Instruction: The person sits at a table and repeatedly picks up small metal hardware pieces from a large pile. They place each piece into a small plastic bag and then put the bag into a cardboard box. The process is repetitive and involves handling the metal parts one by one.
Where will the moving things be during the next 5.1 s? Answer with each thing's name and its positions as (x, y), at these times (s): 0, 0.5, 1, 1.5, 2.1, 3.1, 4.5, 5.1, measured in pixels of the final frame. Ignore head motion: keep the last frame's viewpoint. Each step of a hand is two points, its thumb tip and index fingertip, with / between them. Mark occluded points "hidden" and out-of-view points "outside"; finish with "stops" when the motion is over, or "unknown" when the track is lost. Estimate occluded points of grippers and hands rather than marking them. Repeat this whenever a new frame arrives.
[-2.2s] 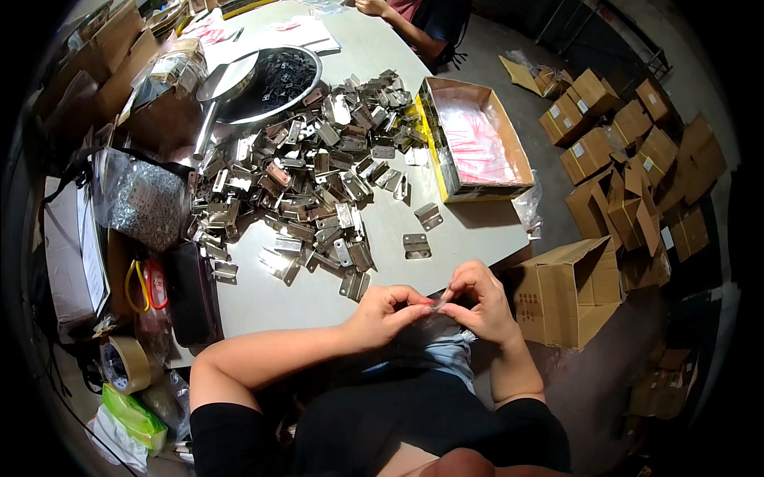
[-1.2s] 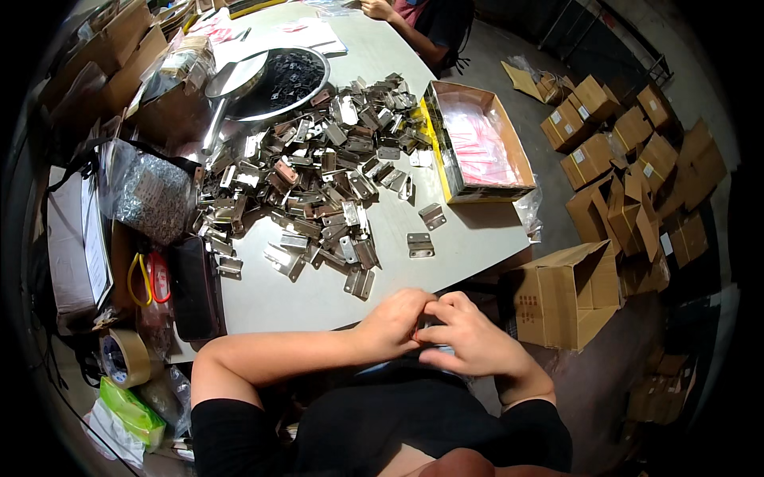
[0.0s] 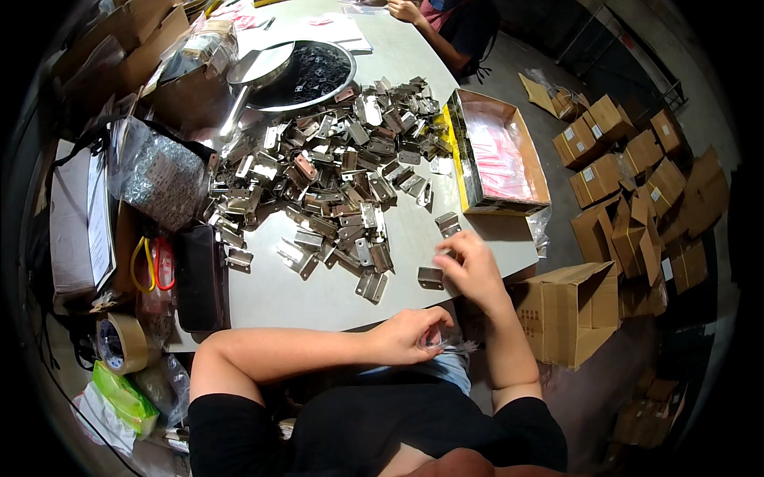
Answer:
metal angle bracket: (448, 224) (462, 246) (465, 264) (456, 261) (442, 276) hidden hidden hidden
metal angle bracket: (425, 194) (425, 194) (425, 194) (425, 194) (425, 194) (425, 194) (425, 194) (426, 210)
left hand: (441, 351)/(449, 326) (441, 351)/(449, 326) (441, 351)/(448, 326) (441, 351)/(449, 327) (441, 352)/(447, 327) (436, 376)/(444, 362) (448, 344)/(454, 324) (450, 346)/(457, 324)
right hand: (439, 258)/(443, 246) (469, 241)/(471, 231) (472, 261)/(469, 252) (461, 259)/(466, 242) (448, 276)/(448, 263) (385, 298)/(368, 276) (435, 325)/(431, 315) (434, 212)/(436, 206)

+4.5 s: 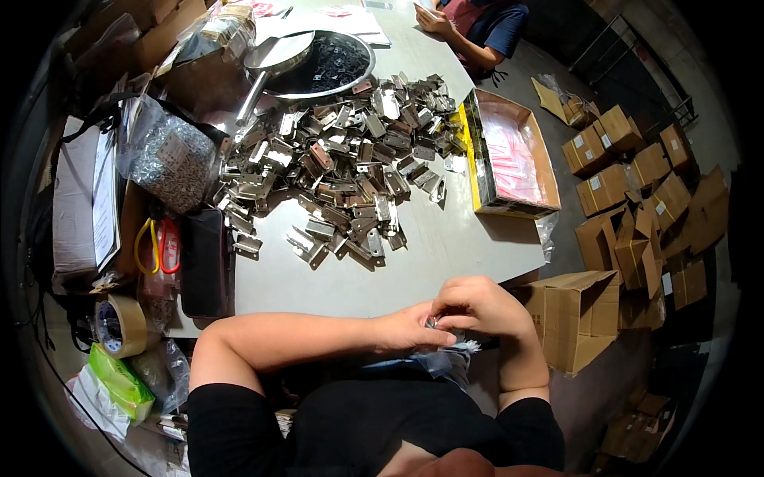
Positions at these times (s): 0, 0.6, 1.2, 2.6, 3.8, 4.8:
small clear plastic bag: (433, 326) (442, 323) (437, 314) (430, 347) (436, 313) (430, 277)
metal angle bracket: (438, 191) (436, 207) (449, 297) hidden hidden hidden
metal angle bracket: (426, 180) (426, 180) (426, 180) (446, 243) (440, 311) hidden
left hand: (453, 341)/(459, 322) (455, 343)/(462, 322) (451, 332)/(454, 309) (456, 341)/(457, 323) (451, 342)/(460, 287) (425, 269)/(424, 270)
right hand: (442, 321)/(438, 312) (445, 209)/(447, 203) (461, 289)/(455, 282) (449, 243)/(450, 241) (449, 331)/(452, 322) (433, 279)/(438, 270)

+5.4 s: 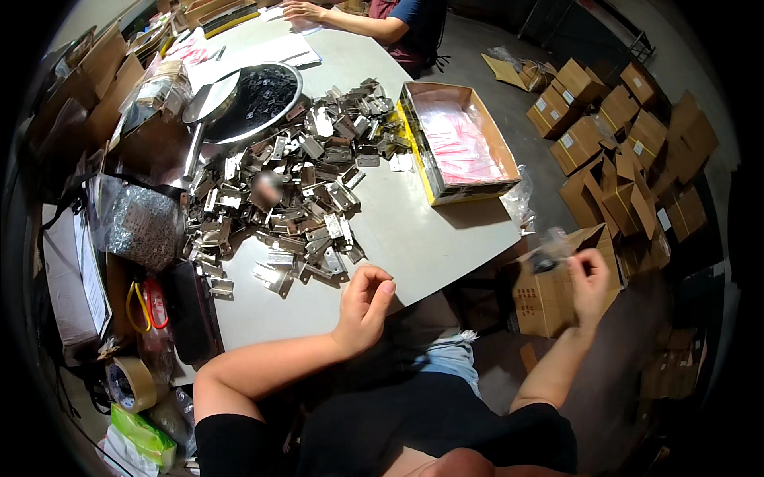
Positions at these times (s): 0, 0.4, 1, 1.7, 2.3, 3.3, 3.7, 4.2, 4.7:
small clear plastic bag: hidden hidden (475, 165) (417, 303) (409, 314) (426, 331) (426, 332) (420, 333) (418, 332)
left hand: (389, 283)/(387, 281) (391, 284)/(387, 279) (401, 290)/(394, 278) (413, 306)/(413, 304) (418, 317)/(415, 295) (436, 352)/(442, 319) stops
right hand: (569, 259)/(574, 266) (538, 201)/(542, 199) (481, 168)/(481, 163) (434, 296)/(440, 282) (425, 351)/(414, 321) (431, 246)/(425, 227) (433, 255)/(436, 244) (430, 252)/(434, 246) (447, 235)/(450, 229)

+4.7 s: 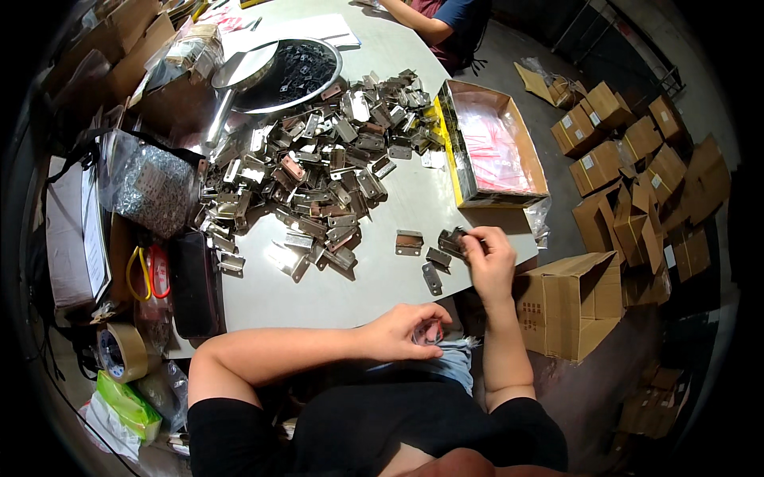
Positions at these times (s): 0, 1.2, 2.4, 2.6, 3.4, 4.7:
metal angle bracket: (450, 243) (450, 243) (432, 263) (430, 260) hidden hidden
metal angle bracket: (461, 237) (421, 331) hidden hidden hidden hidden
left hand: (440, 355)/(449, 324) (438, 356)/(447, 330) (443, 339)/(441, 293) (442, 338)/(442, 294) (441, 348)/(448, 318) (445, 340)/(442, 303)
right hand: (468, 239)/(471, 234) (430, 337)/(427, 325) (441, 270)/(442, 260) (428, 267)/(434, 254) (438, 332)/(429, 316) (422, 263)/(419, 251)

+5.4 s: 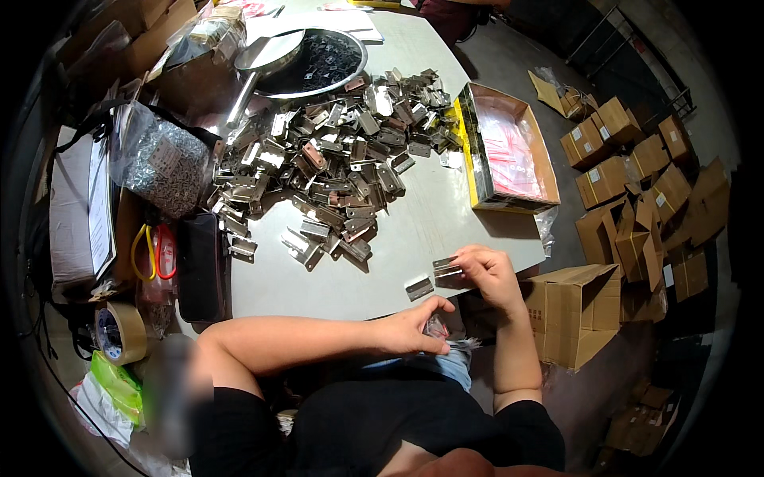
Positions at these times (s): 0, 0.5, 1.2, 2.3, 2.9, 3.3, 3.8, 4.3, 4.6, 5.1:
small clear plastic bag: (436, 328) (435, 327) (435, 349) (429, 332) (438, 345) (434, 340) (433, 337) (436, 328) (435, 323) (433, 315)
metal angle bracket: (448, 268) (458, 280) (421, 280) hidden hidden hidden hidden hidden hidden hidden
metal angle bracket: hidden hidden hidden hidden (379, 261) (397, 266) stops
metal angle bracket: hidden hidden hidden hidden (391, 256) (453, 267) (455, 252) (447, 259) (451, 277) (460, 294)
left hand: (446, 351)/(452, 314) (445, 352)/(452, 315) (443, 372)/(456, 350) (449, 354)/(456, 334) (443, 371)/(453, 346) (443, 365)/(449, 341) (443, 363)/(450, 340) (447, 351)/(456, 326) (448, 345)/(455, 316) (448, 335)/(451, 294)
right hand: (458, 266)/(455, 266) (467, 275)/(463, 268) (433, 291)/(434, 281) (440, 328)/(436, 322) (399, 267)/(400, 258) (460, 276)/(465, 270) (461, 261)/(464, 254) (455, 256)/(457, 243) (461, 266)/(460, 257) (474, 290)/(468, 283)

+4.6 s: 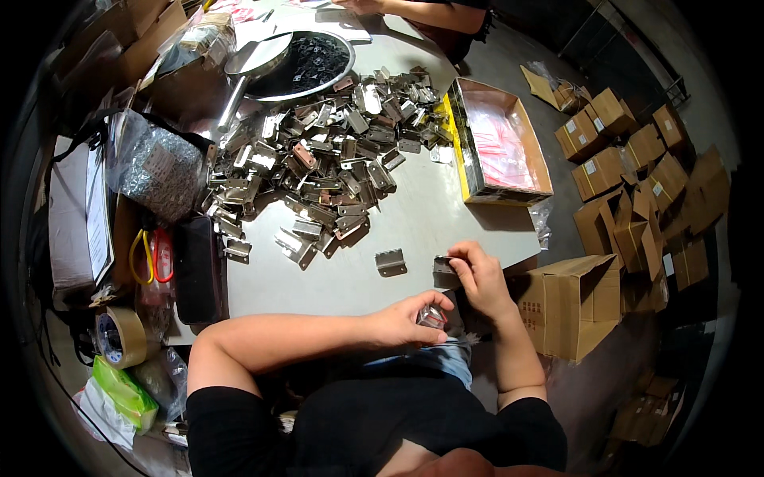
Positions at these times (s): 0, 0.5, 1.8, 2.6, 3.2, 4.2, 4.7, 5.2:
small clear plastic bag: (431, 318) (429, 310) (425, 280) (517, 279) hidden hidden hidden hidden
small clear plastic bag: hidden hidden hidden hidden (492, 146) (443, 303) (445, 316) (437, 327)
metal angle bracket: (445, 272) (455, 288) hidden hidden hidden hidden hidden hidden
left hand: (445, 340)/(451, 311) (444, 330)/(447, 289) (429, 286)/(428, 267) (414, 281)/(413, 276) (428, 295)/(424, 283) (435, 311)/(437, 302) (439, 322)/(449, 316) (444, 333)/(441, 326)
right hand: (455, 260)/(454, 251) (469, 284)/(463, 277) (446, 284)/(448, 274) (542, 285)/(546, 286) (501, 155)/(498, 148) (449, 311)/(458, 297) (399, 294)/(407, 290) (402, 292)/(409, 288)

